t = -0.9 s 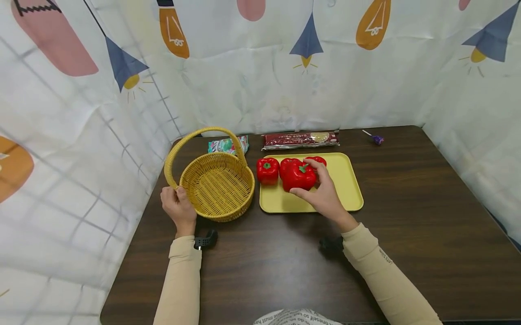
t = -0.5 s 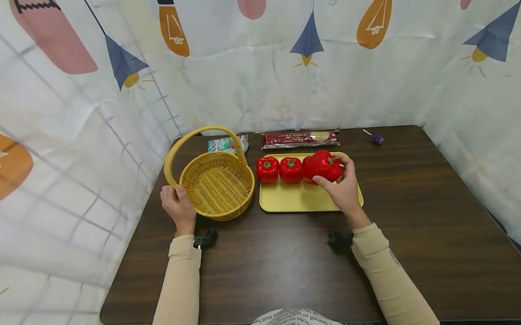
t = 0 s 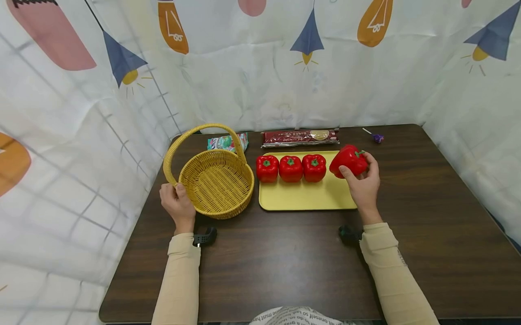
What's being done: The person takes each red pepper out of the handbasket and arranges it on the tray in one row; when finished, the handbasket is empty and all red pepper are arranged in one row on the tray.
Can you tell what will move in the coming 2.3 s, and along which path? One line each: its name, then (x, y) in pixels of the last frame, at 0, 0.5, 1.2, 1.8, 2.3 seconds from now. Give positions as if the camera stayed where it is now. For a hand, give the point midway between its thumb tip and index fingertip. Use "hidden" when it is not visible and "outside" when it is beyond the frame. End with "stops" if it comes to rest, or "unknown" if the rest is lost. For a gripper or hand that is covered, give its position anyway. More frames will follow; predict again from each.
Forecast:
right hand: (347, 159) (346, 163) (339, 166) stops

